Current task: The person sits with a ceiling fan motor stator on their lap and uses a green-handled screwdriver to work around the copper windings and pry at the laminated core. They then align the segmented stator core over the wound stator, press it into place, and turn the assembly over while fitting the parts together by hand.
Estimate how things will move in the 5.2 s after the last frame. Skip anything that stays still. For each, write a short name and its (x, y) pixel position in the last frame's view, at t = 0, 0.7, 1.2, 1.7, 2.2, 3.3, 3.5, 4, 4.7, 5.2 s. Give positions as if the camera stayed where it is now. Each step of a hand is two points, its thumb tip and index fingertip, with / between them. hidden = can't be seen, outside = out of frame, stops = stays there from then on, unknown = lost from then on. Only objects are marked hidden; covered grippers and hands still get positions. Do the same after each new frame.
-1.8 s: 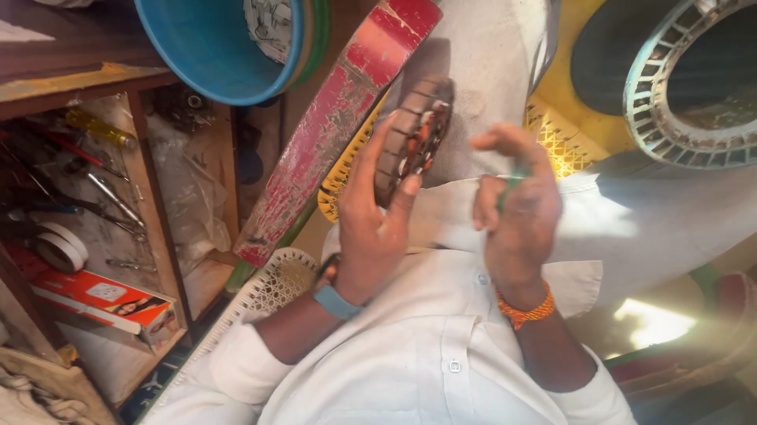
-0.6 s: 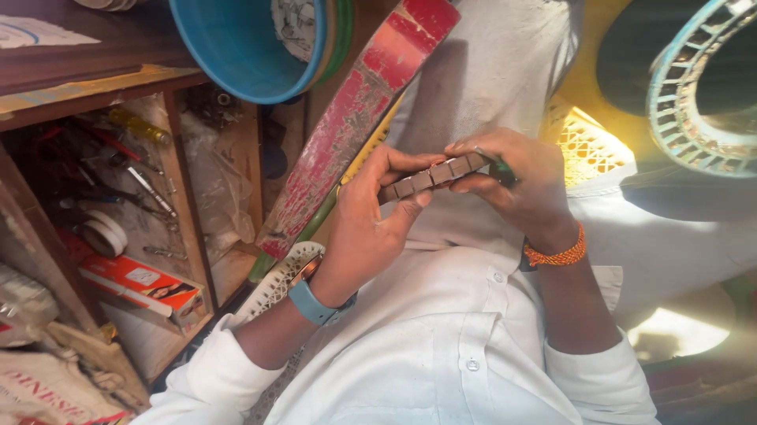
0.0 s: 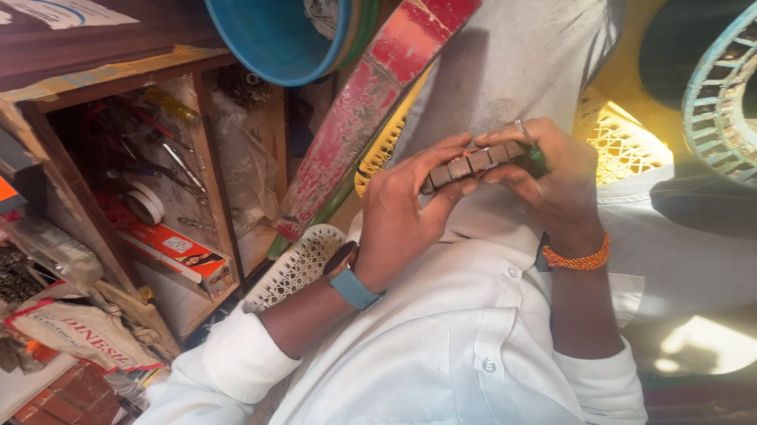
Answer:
round fan stator with copper windings: (475, 165) (491, 165) (483, 184) (478, 187) (484, 188) (434, 159) (449, 142) (470, 137) (476, 157) (468, 158)
green-handled screwdriver: (535, 153) (527, 218) (522, 258) (501, 254) (508, 257) (517, 217) (499, 215) (508, 203) (511, 221) (505, 208)
left hand: (467, 185)/(462, 147) (493, 183)/(475, 156) (479, 203)/(456, 195) (472, 205)/(449, 198) (480, 207)/(454, 198) (420, 175)/(428, 151) (437, 159)/(439, 134) (454, 162)/(454, 129) (460, 182)/(461, 149) (453, 178)/(454, 152)
right hand: (479, 164)/(494, 134) (573, 170)/(587, 120) (510, 261)/(544, 237) (492, 256)/(506, 243) (500, 261)/(513, 248) (513, 216)/(529, 201) (482, 215)/(493, 186) (489, 197)/(505, 177) (502, 222)/(513, 203) (489, 206)/(493, 189)

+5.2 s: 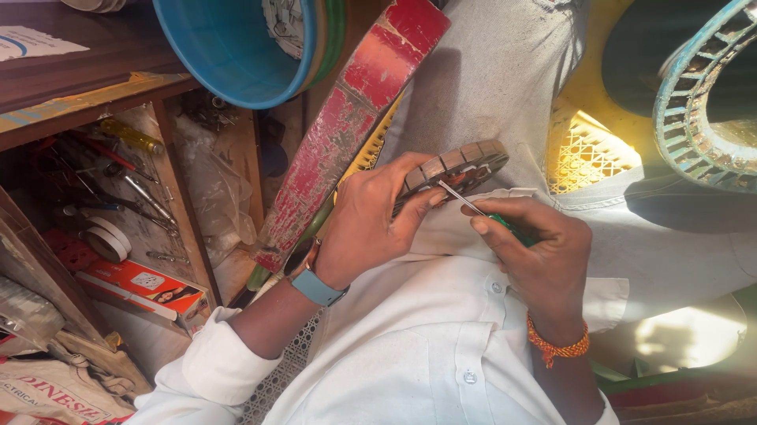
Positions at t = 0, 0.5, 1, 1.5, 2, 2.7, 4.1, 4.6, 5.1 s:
round fan stator with copper windings: (453, 171) (458, 176) (467, 191) (466, 197) (463, 209) (465, 239) (428, 218) (428, 223) (423, 231)
green-handled screwdriver: (497, 221) (517, 240) (504, 258) (504, 267) (498, 278) (496, 310) (620, 324) (518, 323) (471, 272)
left hand: (439, 194)/(437, 165) (445, 203)/(442, 168) (453, 220)/(451, 182) (452, 227)/(449, 187) (455, 237)/(447, 198) (441, 255)/(453, 225) (410, 238)/(416, 207) (419, 249)/(420, 215) (422, 262)/(417, 226)
right hand: (479, 220)/(481, 201) (504, 237)/(511, 216) (490, 255)/(507, 238) (489, 264)/(506, 247) (484, 268)/(501, 258) (484, 314)/(502, 299) (573, 370)/(617, 339) (505, 336)/(563, 290) (464, 281)/(451, 238)

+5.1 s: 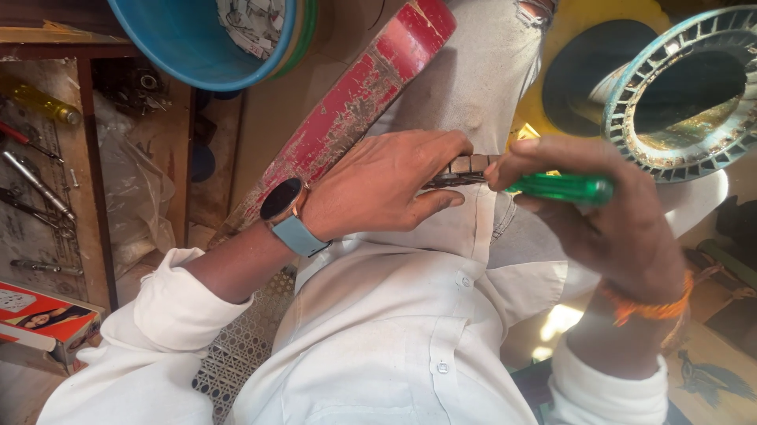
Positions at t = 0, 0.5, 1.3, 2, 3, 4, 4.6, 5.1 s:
round fan stator with copper windings: (461, 170) (477, 177) (497, 193) (494, 188) (484, 142) (492, 141) (488, 158) (487, 159)
green-handled screwdriver: (535, 185) (555, 204) (590, 252) (635, 257) (613, 179) (573, 151) (630, 198) (590, 184)
left hand: (457, 202)/(457, 164) (465, 194)/(465, 170) (476, 209)/(482, 185) (472, 203)/(483, 177) (480, 163)/(477, 133) (488, 155)/(485, 134) (482, 173)/(483, 149) (475, 179)/(476, 156)
right hand: (516, 203)/(526, 148) (524, 221)/(551, 150) (582, 246)/(655, 217) (643, 263)/(737, 230) (604, 193)/(664, 152) (556, 173)/(586, 127) (631, 217)/(670, 168) (580, 197)/(611, 165)

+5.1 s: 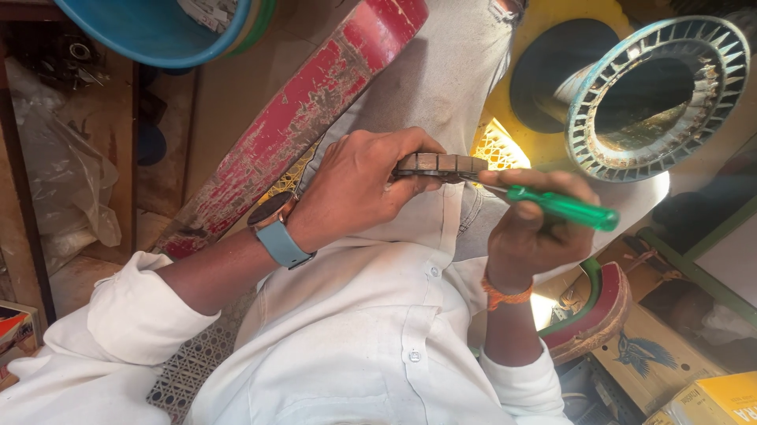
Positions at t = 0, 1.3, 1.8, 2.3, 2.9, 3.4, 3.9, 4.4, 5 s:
round fan stator with copper windings: (441, 166) hidden hidden hidden (438, 112) (438, 140) (449, 166) (455, 168) (456, 178)
small white insulation paper piece: hidden hidden hidden hidden outside (467, 147) (470, 175) (473, 176) (473, 185)

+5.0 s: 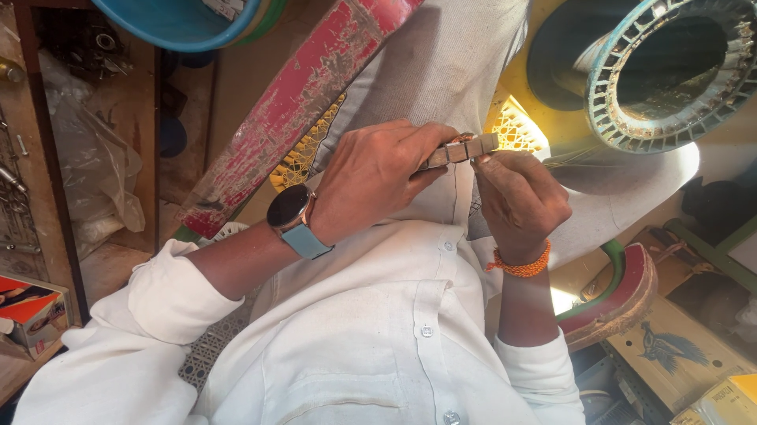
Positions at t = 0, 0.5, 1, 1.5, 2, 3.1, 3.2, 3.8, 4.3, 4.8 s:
round fan stator with copper windings: (454, 152) (444, 140) (445, 143) (444, 135) (452, 147) (454, 166) (438, 174) (419, 189) (423, 173) (441, 164)
left hand: (442, 169)/(449, 140) (437, 157)/(441, 130) (441, 155)/(440, 132) (440, 151)/(436, 127) (446, 160)/(437, 140) (435, 179)/(445, 152) (422, 186)/(438, 157) (411, 212)/(413, 182) (416, 197)/(411, 173) (419, 187)/(431, 152)
right hand: (473, 157)/(485, 160) (469, 152)/(471, 148) (472, 161)/(472, 149) (467, 148)/(468, 142) (470, 164)/(474, 155) (464, 177)/(500, 168) (446, 190)/(492, 163) (422, 216)/(442, 175) (436, 190)/(444, 162) (457, 197)/(497, 169)

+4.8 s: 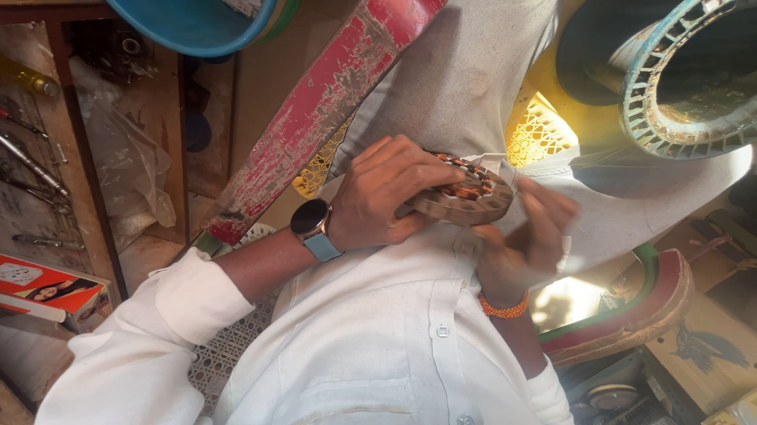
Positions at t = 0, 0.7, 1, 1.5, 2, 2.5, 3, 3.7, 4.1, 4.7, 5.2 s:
round fan stator with copper windings: (461, 190) (455, 166) (453, 164) (464, 221) (468, 137) (456, 105) (492, 108) (466, 104) (514, 78) (567, 34) (527, 77)
green-handled screwdriver: hidden hidden hidden hidden hidden hidden hidden hidden hidden outside (710, 157)
small white insulation paper piece: hidden (478, 166) (481, 166) (538, 171) (542, 129) (580, 176) (472, 161) hidden hidden hidden hidden
left hand: (439, 211)/(451, 181) (459, 199)/(451, 161) (453, 194)/(444, 155) (447, 242)/(487, 221) (487, 217)/(490, 122) (447, 151)/(443, 80) (461, 127)/(535, 68) (424, 114)/(499, 69) (496, 94)/(546, 67) (530, 62)/outside (505, 94)/(556, 26)
right hand: (478, 226)/(520, 196) (481, 170)/(498, 163) (482, 175)/(493, 173) (540, 180)/(538, 171) (544, 140)/(534, 124) (579, 182)/(575, 169) (475, 156)/(482, 156) unknown

